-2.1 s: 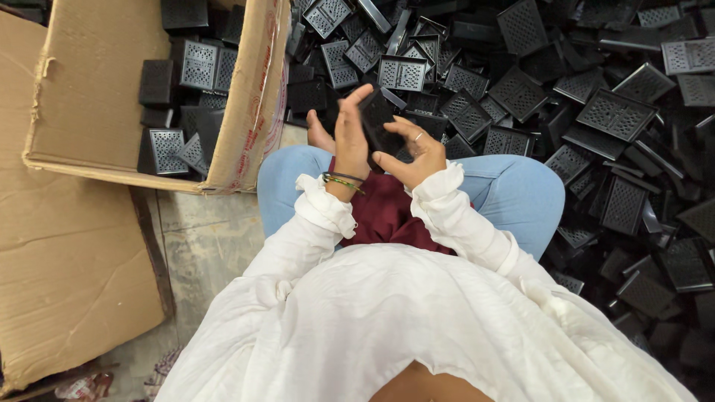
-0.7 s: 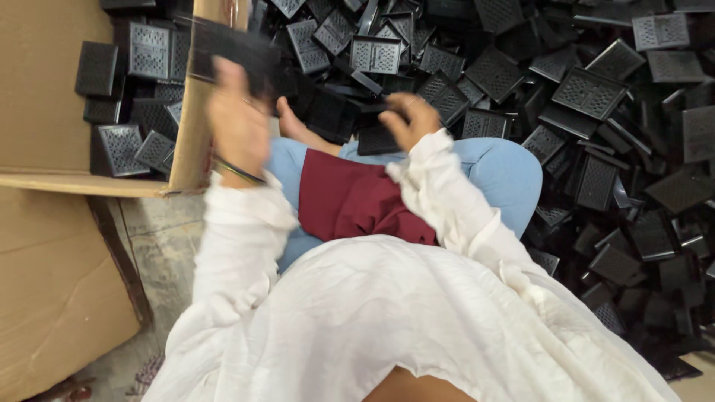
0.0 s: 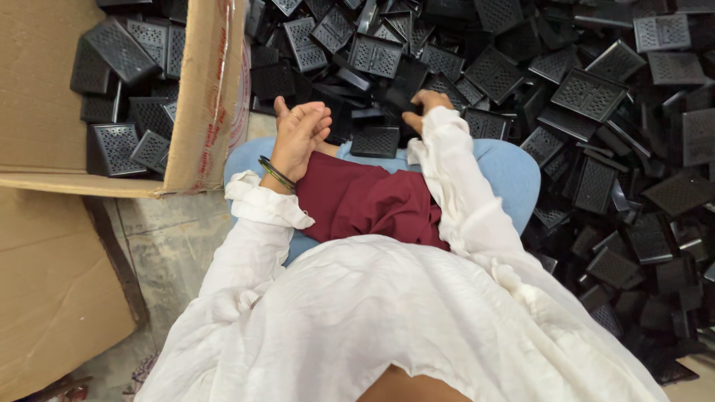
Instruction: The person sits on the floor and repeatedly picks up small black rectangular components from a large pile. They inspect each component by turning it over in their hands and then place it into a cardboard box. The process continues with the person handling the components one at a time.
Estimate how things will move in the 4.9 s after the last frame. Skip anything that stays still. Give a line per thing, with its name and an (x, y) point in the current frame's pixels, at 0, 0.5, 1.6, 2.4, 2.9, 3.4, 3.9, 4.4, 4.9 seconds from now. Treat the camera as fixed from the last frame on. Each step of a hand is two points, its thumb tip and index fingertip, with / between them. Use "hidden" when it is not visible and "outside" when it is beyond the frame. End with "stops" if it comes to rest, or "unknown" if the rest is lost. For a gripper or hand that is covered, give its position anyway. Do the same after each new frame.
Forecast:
black rectangular plastic case: (407, 85) (324, 114) (339, 128) (330, 110) (338, 67) (136, 39) hidden hidden hidden
black perforated plastic case half: (375, 141) (373, 140) (357, 97) (330, 110) (338, 68) (136, 39) hidden hidden hidden
black rectangular plastic case: hidden hidden hidden hidden hidden hidden (318, 79) (310, 89) (341, 106)
black perforated plastic case half: hidden hidden hidden hidden (381, 135) (378, 127) (391, 142) (341, 106) (346, 108)
left hand: (318, 111)/(322, 108) (318, 95)/(300, 62) (309, 90)/(338, 86) (325, 91)/(322, 64) (334, 101)/(323, 100) (327, 103)/(306, 77) (332, 77)/(309, 65) (288, 79)/(309, 62) (306, 88)/(327, 68)
right hand: (405, 116)/(412, 101) (362, 151)/(364, 135) (351, 124)/(362, 91) (355, 132)/(353, 109) (382, 98)/(387, 76) (393, 141)/(402, 118) (395, 164)/(408, 139) (335, 129)/(347, 92) (340, 124)/(350, 86)

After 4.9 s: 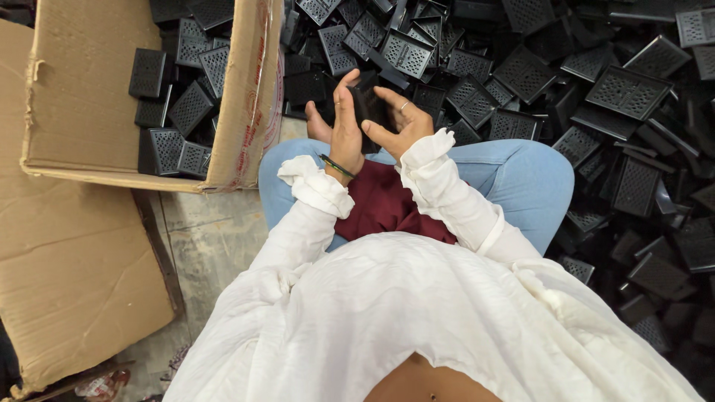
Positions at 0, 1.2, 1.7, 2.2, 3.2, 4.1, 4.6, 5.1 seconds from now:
black rectangular plastic case: hidden hidden (428, 90) (316, 114) (365, 111) (360, 105) (326, 81) (205, 65)
left hand: (336, 93)/(355, 73) (225, 66)/(241, 59) (349, 101)/(354, 89) (294, 81)/(310, 77) (323, 83)/(358, 80) (364, 89)/(360, 70) (328, 82)/(326, 73) (167, 78)/(198, 56)
right hand: (367, 127)/(377, 90) (407, 82)/(416, 62) (450, 78)/(449, 65) (373, 99)/(373, 87) (370, 123)/(381, 88) (364, 131)/(370, 97) (396, 90)/(402, 77) (396, 79)/(405, 68)

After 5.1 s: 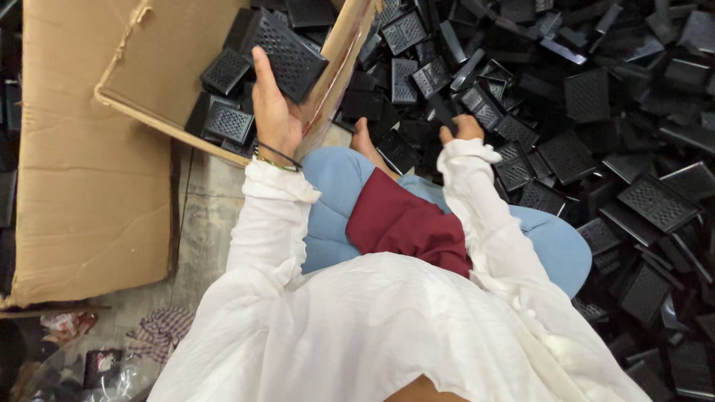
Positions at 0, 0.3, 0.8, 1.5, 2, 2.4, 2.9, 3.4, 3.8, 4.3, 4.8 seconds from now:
black rectangular plastic case: (286, 56) (241, 77) hidden hidden hidden hidden hidden hidden hidden hidden hidden
black rectangular plastic case: (444, 112) (490, 117) (329, 117) (356, 138) (368, 148) (369, 160) (409, 136) (408, 139) (414, 139) (408, 137) (250, 47)
left hand: (249, 56)/(281, 47) (321, 87)/(337, 67) (332, 99)/(343, 92) (360, 119)/(357, 101) (365, 115)/(372, 116) (356, 117)/(373, 128) (368, 96)/(406, 99) (370, 102)/(409, 104) (394, 121)/(411, 108) (406, 124)/(413, 111) (332, 84)/(348, 88)
right hand: (441, 124)/(453, 117) (474, 138)/(482, 137) (487, 155)/(500, 139) (447, 142)/(469, 117) (591, 148)/(643, 149) (537, 147)/(568, 141) (402, 165)/(420, 141) (397, 168)/(414, 142) (396, 173)/(416, 145) (429, 154)/(430, 144) (446, 122)/(461, 111)

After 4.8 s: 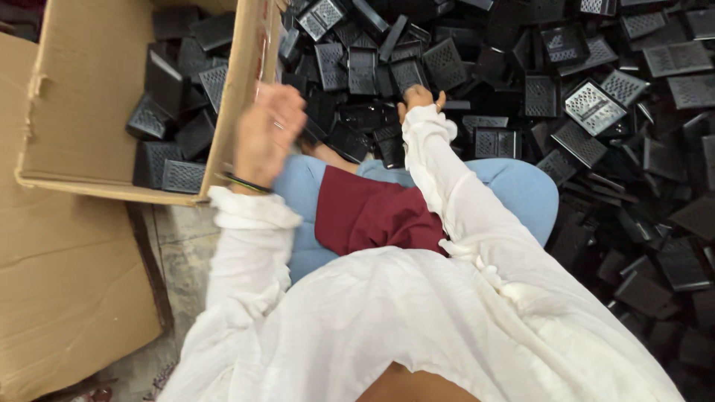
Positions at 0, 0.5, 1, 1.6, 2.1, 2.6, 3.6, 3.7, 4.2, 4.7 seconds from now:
black rectangular plastic case: hidden (335, 129) (342, 141) (371, 104) (359, 122) (358, 114) (196, 71) (189, 95) hidden hidden
black plastic case half: hidden hidden (452, 90) (436, 96) (362, 122) (358, 114) (196, 71) (189, 95) hidden hidden
black perforated plastic case half: hidden hidden hidden (417, 67) (417, 67) (417, 67) (417, 67) (417, 62) (364, 114) (355, 114)
left hand: (263, 95)/(281, 94) (335, 115)/(325, 95) (337, 109)/(331, 97) (359, 96)/(362, 100) (307, 92)/(352, 83) (361, 103)/(353, 78) (261, 95)/(277, 95) (294, 106)/(306, 107) (335, 92)/(362, 84) (333, 100)/(348, 96)
right hand: (392, 97)/(403, 82) (419, 114)/(429, 91) (456, 94)/(463, 85) (416, 105)/(446, 71) (358, 148)/(367, 114) (359, 147)/(368, 111) (404, 83)/(427, 42) (404, 83)/(428, 47) (395, 137)/(387, 137) (495, 40)/(497, 18)

